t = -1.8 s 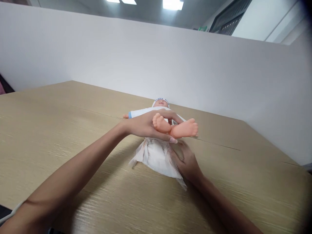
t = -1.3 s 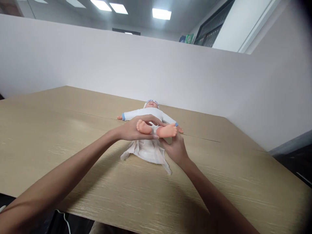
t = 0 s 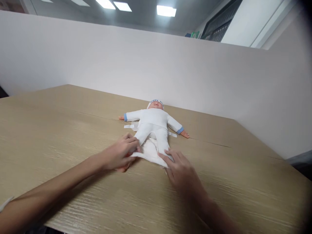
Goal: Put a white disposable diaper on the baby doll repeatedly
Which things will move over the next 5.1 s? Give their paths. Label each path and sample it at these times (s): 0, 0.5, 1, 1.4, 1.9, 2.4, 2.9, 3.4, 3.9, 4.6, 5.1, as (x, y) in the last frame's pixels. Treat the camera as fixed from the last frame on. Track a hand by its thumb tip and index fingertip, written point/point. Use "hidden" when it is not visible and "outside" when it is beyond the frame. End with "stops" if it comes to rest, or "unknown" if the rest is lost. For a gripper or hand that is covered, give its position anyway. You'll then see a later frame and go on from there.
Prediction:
white disposable diaper: (151, 149) (155, 128) (153, 133) (153, 137) (151, 140) (151, 141) (151, 141) (150, 141) (150, 141) (151, 142) (152, 140)
left hand: (138, 156)/(140, 153) (149, 113)/(145, 119) (150, 115)/(144, 123) (147, 110)/(146, 112) (169, 136)/(166, 132) (171, 143)/(167, 133) (171, 143)/(167, 133) (169, 141)/(168, 128) (169, 142)/(169, 128) (169, 141)/(169, 121) (161, 128)/(159, 113)
right hand: (167, 165)/(158, 155) (167, 121)/(165, 125) (164, 124)/(161, 125) (174, 136)/(172, 137) (173, 145)/(176, 143) (173, 144)/(177, 147) (177, 140)/(181, 148) (167, 128)/(170, 136) unknown

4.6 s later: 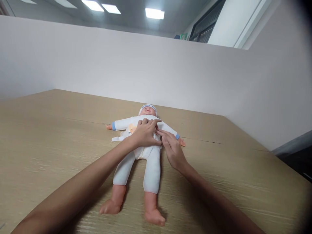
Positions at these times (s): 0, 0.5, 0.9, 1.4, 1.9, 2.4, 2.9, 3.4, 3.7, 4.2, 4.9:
left hand: (161, 142)/(161, 122) (151, 129)/(149, 114) (117, 134)/(115, 134) (122, 133)/(115, 137) (127, 122)/(120, 128) (136, 121)/(130, 129) (135, 123)/(134, 122) (131, 125)/(132, 122) (137, 166)/(133, 165) (141, 156)/(132, 155) (138, 156)/(135, 157)
right hand: (162, 136)/(155, 132) (159, 145)/(155, 131) (159, 137)/(153, 127) (133, 123)/(130, 119) (126, 132)/(130, 139) (141, 117)/(143, 127) (138, 123)/(143, 128) (146, 125)/(145, 123) (144, 171)/(142, 169) (148, 158)/(150, 161) (147, 164)/(147, 160)

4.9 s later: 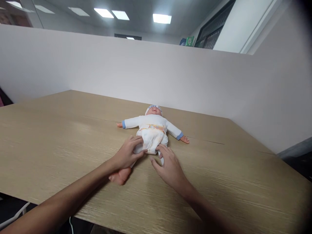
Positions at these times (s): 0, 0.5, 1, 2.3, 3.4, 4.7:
left hand: (147, 150)/(144, 150) (146, 148)/(139, 143) (146, 149)/(141, 142) (147, 146)/(145, 146) (142, 143)/(139, 143) (137, 126)/(130, 124)
right hand: (154, 157)/(154, 153) (155, 153)/(161, 149) (157, 154)/(158, 151) (156, 154)/(157, 152) (158, 150)/(160, 151) (169, 132)/(171, 130)

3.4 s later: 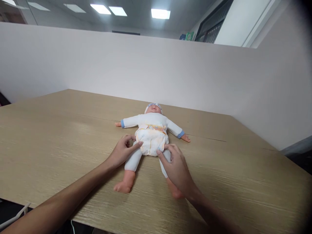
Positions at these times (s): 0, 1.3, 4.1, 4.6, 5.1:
white disposable diaper: (152, 140) (152, 142) hidden hidden outside
left hand: (142, 142)/(139, 142) (137, 124)/(129, 123) unknown
right hand: (159, 149)/(161, 149) (170, 130)/(172, 128) unknown

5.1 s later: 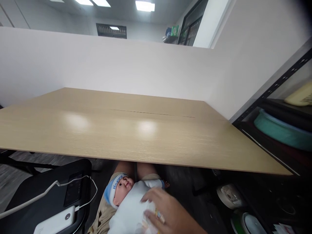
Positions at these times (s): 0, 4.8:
baby doll in white outfit: (144, 220) (137, 222)
white disposable diaper: (154, 222) (145, 170)
right hand: (144, 217)/(138, 209) (146, 198)/(141, 182)

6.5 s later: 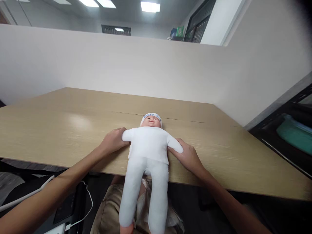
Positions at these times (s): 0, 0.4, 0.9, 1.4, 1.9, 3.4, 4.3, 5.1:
baby doll in white outfit: (148, 158) (148, 134) (148, 117) (148, 114) stops
left hand: (130, 140)/(126, 137) (132, 124)/(128, 122) (134, 111)/(131, 109) (131, 112)/(129, 106) (128, 112)/(126, 106) (123, 110)/(120, 111) stops
right hand: (170, 147)/(171, 144) (164, 127)/(164, 125) (160, 114)/(162, 115) (165, 116)/(166, 112) (167, 117)/(169, 112) (173, 117)/(174, 118) stops

